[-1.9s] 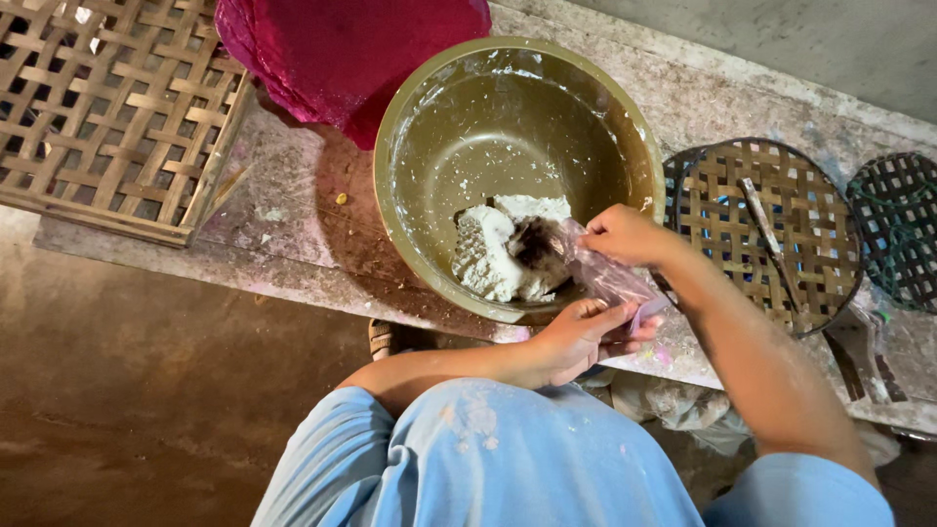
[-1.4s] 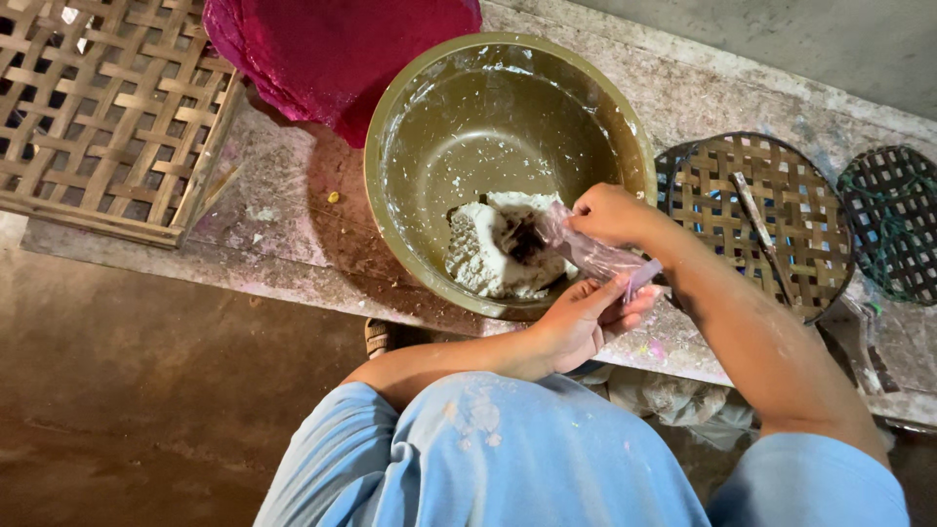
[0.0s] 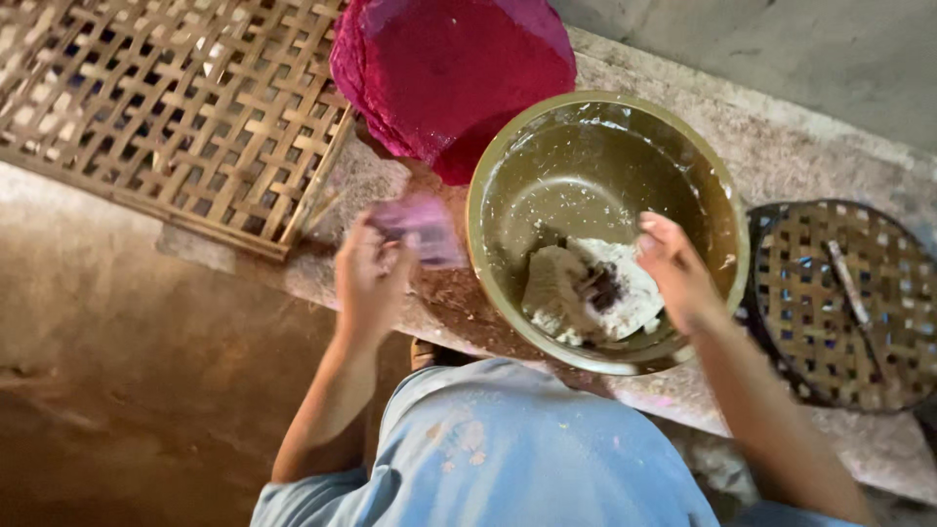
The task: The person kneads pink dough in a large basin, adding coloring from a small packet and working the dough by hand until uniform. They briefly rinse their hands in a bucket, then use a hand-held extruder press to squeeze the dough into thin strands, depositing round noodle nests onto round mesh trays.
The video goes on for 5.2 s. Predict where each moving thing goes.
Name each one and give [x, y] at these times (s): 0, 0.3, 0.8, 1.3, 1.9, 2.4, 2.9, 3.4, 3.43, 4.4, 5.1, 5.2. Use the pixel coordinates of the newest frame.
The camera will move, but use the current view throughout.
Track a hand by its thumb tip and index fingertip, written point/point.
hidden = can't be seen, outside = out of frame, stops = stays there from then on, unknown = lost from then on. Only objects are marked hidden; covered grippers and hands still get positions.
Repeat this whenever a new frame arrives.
small purple plastic coloring packet: [417, 231] [322, 207] [314, 191] stops
large olive-green plastic basin: [606, 231] [606, 231] [599, 226] [589, 221] [588, 221] [586, 211] [587, 221] [592, 221] [592, 222] [591, 218] [595, 233] [594, 232]
lump of white-pink dough: [591, 291] [591, 291] [576, 288] [536, 266] [546, 287] [529, 262] [531, 272] [540, 275] [539, 275] [553, 288] [544, 272] [538, 280]
left hand: [411, 239]/[409, 223] [319, 214]/[304, 194] [485, 256]/[477, 209] [462, 220]/[464, 179] [465, 211]/[467, 175] [458, 216]/[461, 175] [461, 210]/[464, 171] [464, 236]/[453, 174] [464, 234]/[453, 173] [458, 240]/[452, 181] [464, 229]/[457, 172] [463, 229]/[457, 172]
right hand: [644, 243]/[646, 216] [674, 278]/[669, 276] [629, 242]/[612, 259] [533, 311]/[547, 310] [499, 264]/[492, 284] [502, 256]/[500, 223] [513, 296]/[506, 270] [506, 210]/[500, 221] [497, 219]/[492, 226] [560, 348]/[546, 326] [562, 213]/[549, 205] [498, 224]/[496, 234]

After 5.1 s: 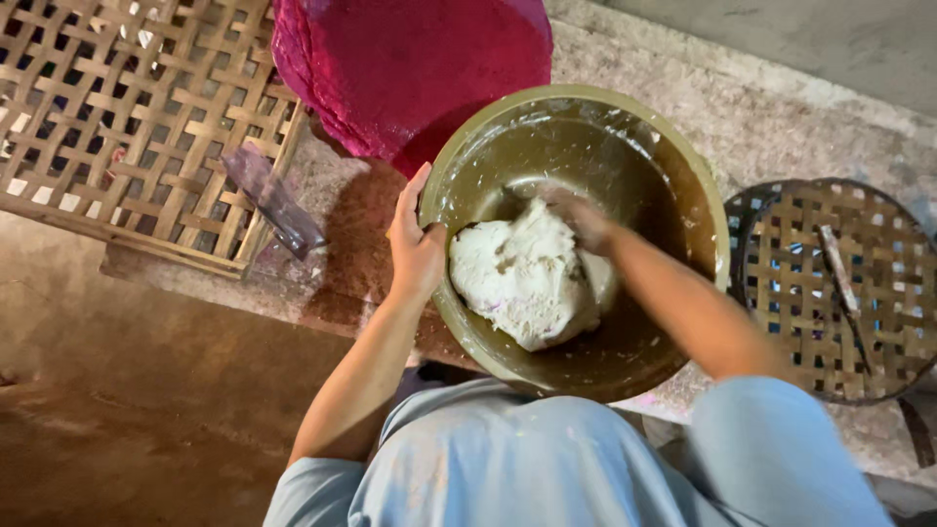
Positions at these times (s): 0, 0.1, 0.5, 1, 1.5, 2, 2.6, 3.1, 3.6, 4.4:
lump of white-pink dough: [524, 274] [520, 279] [542, 307] [532, 290] [526, 270] [522, 292] [527, 272] [530, 279] [532, 280] [521, 274]
right hand: [545, 199]/[532, 189] [478, 214]/[477, 222] [544, 354]/[565, 292] [549, 340]/[512, 298] [540, 351]/[521, 327] [483, 254]/[478, 251] [491, 226]/[501, 190] [513, 297]/[498, 278] [562, 215]/[543, 225] [493, 257]/[490, 210]

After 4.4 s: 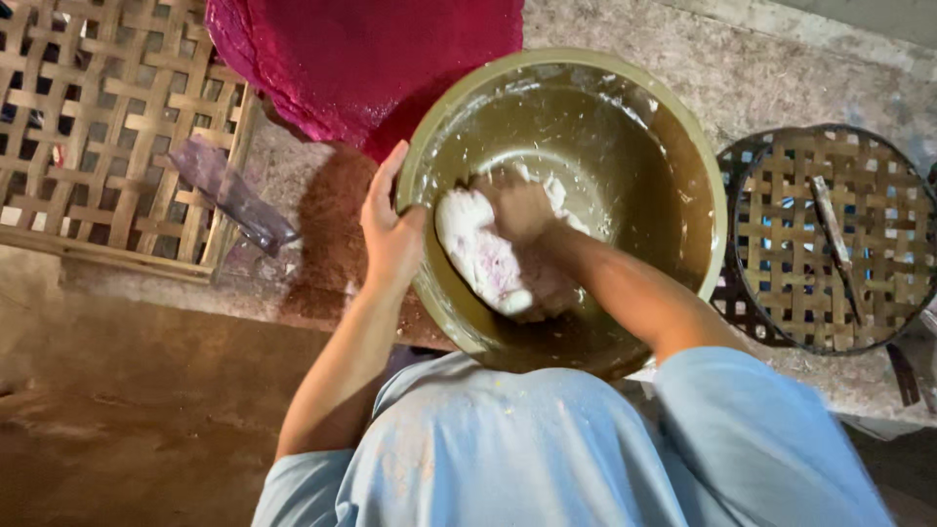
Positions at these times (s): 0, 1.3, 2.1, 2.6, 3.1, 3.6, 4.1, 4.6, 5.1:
lump of white-pink dough: [508, 246] [510, 283] [539, 271] [535, 261] [534, 262] [497, 255] [499, 250] [500, 289] [499, 244]
left hand: [420, 210]/[405, 144] [426, 199]/[413, 136] [423, 207]/[418, 142] [422, 200]/[429, 142] [423, 196]/[426, 144] [427, 215]/[428, 165] [426, 208]/[428, 160] [424, 212]/[426, 166] [428, 202]/[431, 157]
right hand: [479, 230]/[471, 181] [444, 266]/[437, 254] [545, 302]/[534, 235] [531, 296]/[534, 290] [582, 252]/[576, 260] [505, 286]/[489, 265] [591, 190]/[578, 190] [516, 333]/[500, 279] [508, 279]/[475, 241]

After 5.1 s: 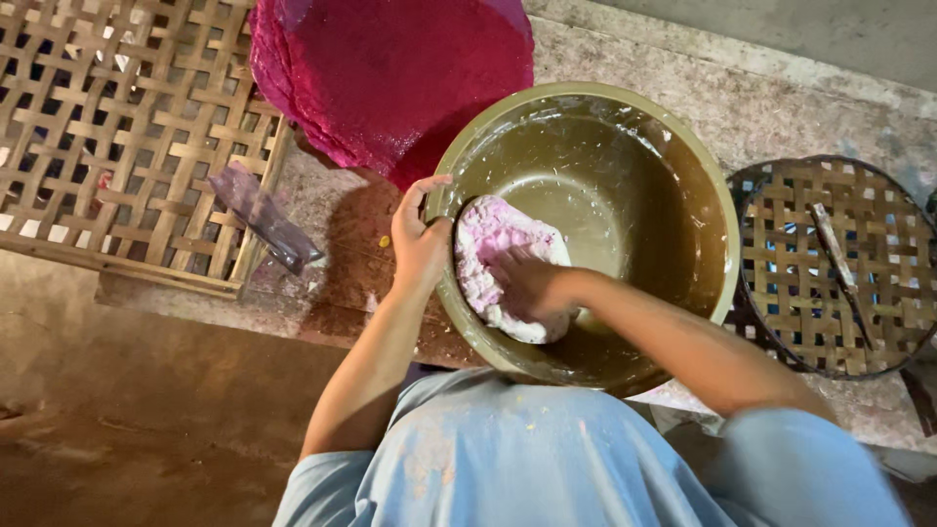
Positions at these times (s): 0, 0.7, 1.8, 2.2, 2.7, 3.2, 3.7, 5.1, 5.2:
lump of white-pink dough: [509, 268] [536, 298] [525, 267] [518, 270] [506, 255] [513, 257] [533, 288] [526, 263] [525, 263]
left hand: [443, 226]/[446, 184] [444, 229]/[448, 186] [441, 218]/[447, 182] [447, 218]/[453, 182] [444, 224]/[448, 188] [452, 212]/[452, 177] [452, 221]/[453, 185] [459, 204]/[462, 174] [459, 204]/[462, 173]
right hand: [518, 302]/[486, 265] [560, 339]/[558, 301] [519, 337]/[511, 311] [574, 219]/[552, 232] [489, 276]/[484, 246] [521, 150]/[502, 178] [518, 322]/[543, 251] [555, 173]/[527, 185] [504, 200]/[502, 207]

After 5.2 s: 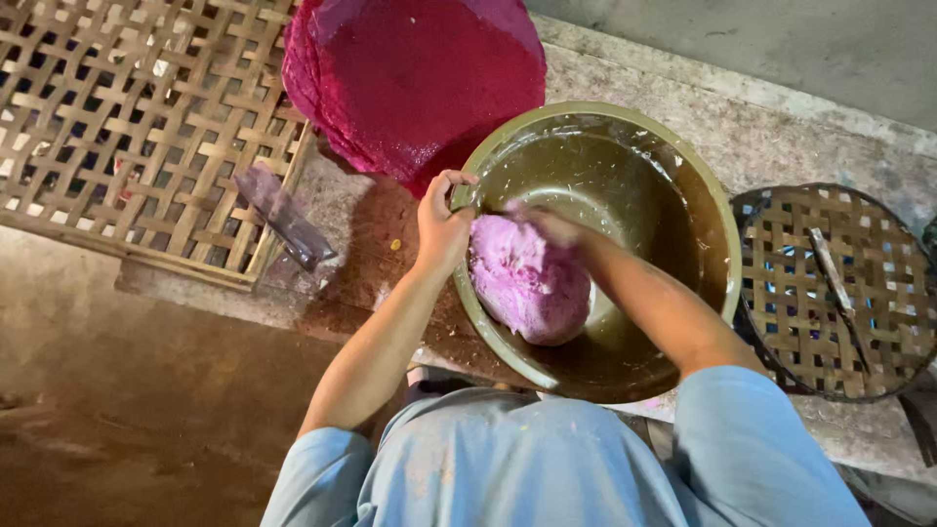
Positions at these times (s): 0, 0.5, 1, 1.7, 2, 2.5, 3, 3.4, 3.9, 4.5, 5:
lump of white-pink dough: [529, 277] [541, 298] [541, 297] [534, 283] [524, 277] [551, 316] [549, 305] [544, 288] [541, 289] [536, 306] [526, 270]
left hand: [467, 214]/[472, 185] [464, 228]/[469, 198] [463, 223]/[467, 195] [461, 225]/[465, 197] [462, 220]/[467, 194] [459, 229]/[466, 202] [463, 222]/[467, 194] [464, 216]/[468, 191] stops
right hand: [511, 215]/[508, 222] [528, 322]/[559, 247] [556, 347]/[530, 316] [639, 252]/[619, 263] [521, 217]/[507, 226] [534, 337]/[556, 279] [556, 324]/[541, 306] [525, 294]/[520, 268] [608, 246]/[590, 254] [540, 348]/[531, 325] [543, 317]/[534, 289]

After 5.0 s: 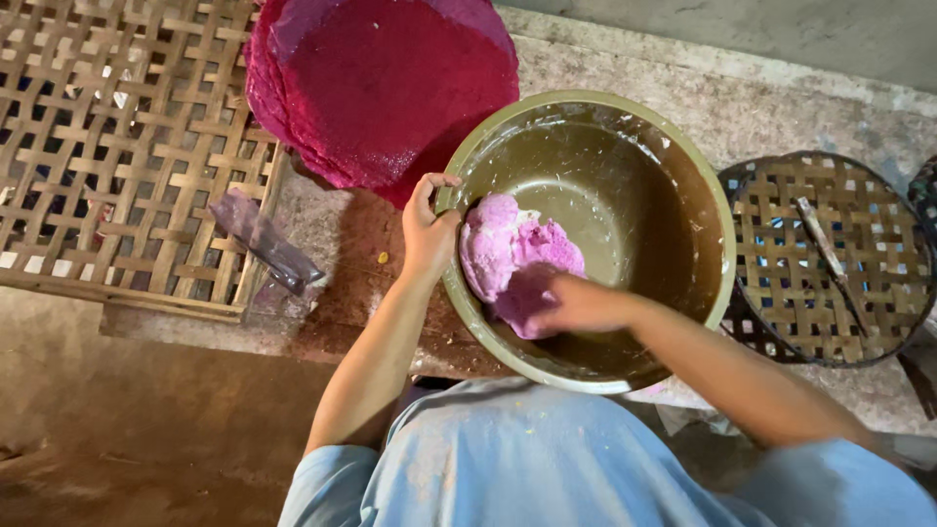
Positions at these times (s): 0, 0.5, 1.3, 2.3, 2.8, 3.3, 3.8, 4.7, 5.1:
lump of white-pink dough: [518, 265] [522, 276] [532, 282] [528, 270] [547, 291] [545, 290] [536, 262] [556, 299] [535, 268]
right hand: [540, 311]/[528, 282] [500, 219]/[493, 228] [535, 286]/[518, 254] [518, 190]/[499, 209] [529, 299]/[553, 249] [550, 320]/[528, 292] [535, 338]/[522, 279] [554, 341]/[558, 329] [510, 274]/[499, 252]

